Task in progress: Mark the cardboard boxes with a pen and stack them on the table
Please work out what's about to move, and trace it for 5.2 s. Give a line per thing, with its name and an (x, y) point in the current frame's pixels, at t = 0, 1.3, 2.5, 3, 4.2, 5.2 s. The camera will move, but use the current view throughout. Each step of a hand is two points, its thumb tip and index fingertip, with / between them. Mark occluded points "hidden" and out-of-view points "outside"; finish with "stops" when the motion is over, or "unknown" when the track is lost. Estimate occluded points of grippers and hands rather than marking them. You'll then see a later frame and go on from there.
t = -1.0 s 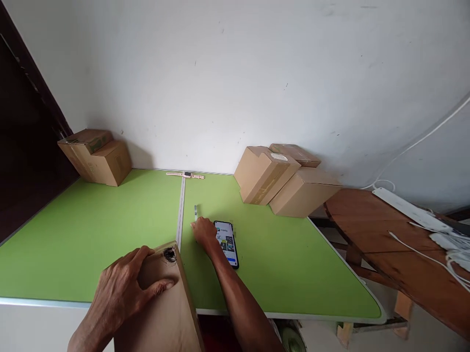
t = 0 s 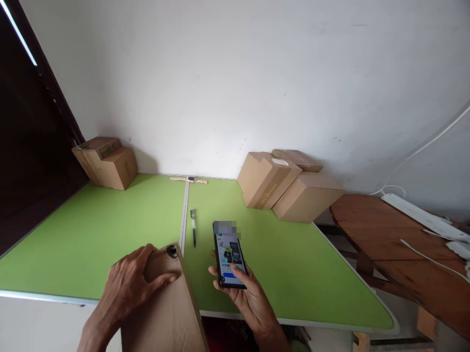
black smartphone: (230, 255) (196, 301) (228, 255) stops
cardboard box with torn corner: (163, 305) (148, 331) (152, 305) (135, 309) (85, 201) (88, 180)
left hand: (169, 267)/(157, 261) (164, 271)/(156, 269) (128, 253)/(130, 240) (87, 312)/(123, 268) (90, 218)/(86, 217) (84, 191)/(76, 192)
right hand: (229, 261)/(220, 253) (216, 271)/(174, 288) (200, 264)/(201, 247) (179, 284)/(167, 265) (117, 222)/(115, 211) (106, 216)/(105, 206)

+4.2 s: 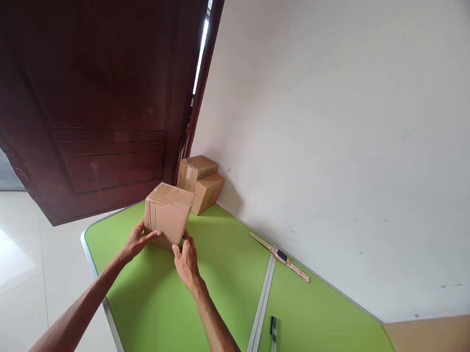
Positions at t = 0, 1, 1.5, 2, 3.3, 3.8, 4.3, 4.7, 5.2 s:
cardboard box with torn corner: (168, 214) (176, 185) stops
left hand: (161, 230)/(158, 220) (168, 193)/(162, 189) (244, 275)/(232, 249) outside outside outside outside outside outside/(233, 298)
right hand: (177, 246)/(180, 230) (170, 230)/(175, 217) unknown

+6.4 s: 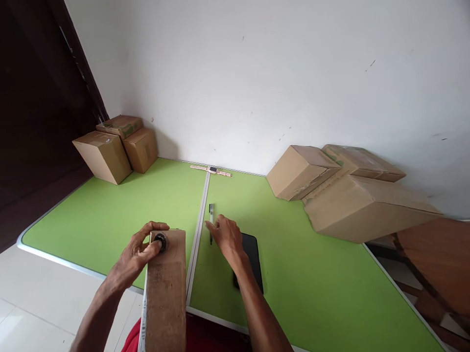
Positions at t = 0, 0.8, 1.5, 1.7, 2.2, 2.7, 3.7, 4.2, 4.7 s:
black and clear pen: (211, 221) (229, 264) (226, 256) (236, 246) (215, 220) (210, 232) stops
black smartphone: (250, 261) (250, 261) (250, 261) (250, 261) (250, 261) (250, 261) (262, 283) (169, 287) (178, 279)
narrow cardboard box with white label: (164, 291) (173, 298) (170, 299) (169, 300) (169, 294) (171, 292) (178, 301) hidden hidden
left hand: (162, 239)/(168, 232) (177, 268)/(179, 227) (175, 267)/(178, 228) (175, 266)/(177, 228) (168, 260)/(173, 226) (169, 256)/(172, 225) (179, 256)/(181, 225) unknown
right hand: (199, 219)/(209, 228) (192, 249)/(189, 248) (192, 250)/(189, 257) (199, 240)/(200, 248) (207, 218)/(216, 230) (221, 240)/(225, 237) (266, 285)/(244, 271) (192, 261)/(160, 265) (203, 256)/(167, 266)

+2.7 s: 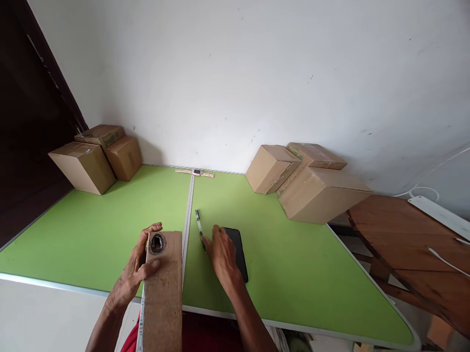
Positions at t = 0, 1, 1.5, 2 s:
black smartphone: (237, 254) (239, 265) (156, 279) (163, 270)
left hand: (157, 256)/(159, 228) (167, 255)/(167, 226) unknown
right hand: (207, 238)/(211, 235) (243, 266)/(226, 259) (177, 254)/(147, 263) (186, 248)/(154, 262)

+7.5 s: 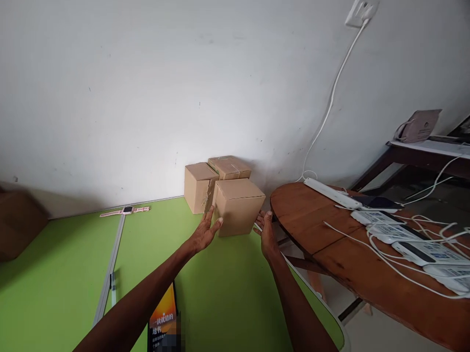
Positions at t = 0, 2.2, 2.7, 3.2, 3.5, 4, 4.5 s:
large plain cardboard box: (239, 206) outside hidden hidden hidden hidden hidden
left hand: (223, 218)/(214, 206) outside/(9, 317) unknown
right hand: (269, 209)/(254, 208) (109, 328)/(122, 341) unknown

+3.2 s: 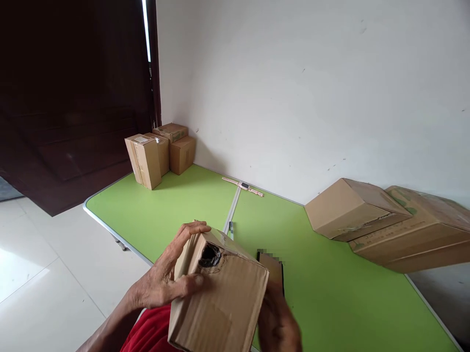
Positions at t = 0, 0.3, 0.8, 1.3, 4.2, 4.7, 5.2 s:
large plain cardboard box: (219, 293) (214, 291) (217, 274) (219, 278) (208, 272) (212, 264) (210, 269)
left hand: (201, 278)/(209, 232) (209, 294)/(214, 248) (205, 284)/(218, 261) (197, 263)/(207, 249) (183, 238)/(196, 217) (177, 234)/(187, 217) (202, 289)/(189, 195)
right hand: (264, 288)/(256, 270) (224, 283)/(235, 261) (223, 291)/(222, 273) (237, 247)/(245, 256) (245, 245)/(231, 257) unknown

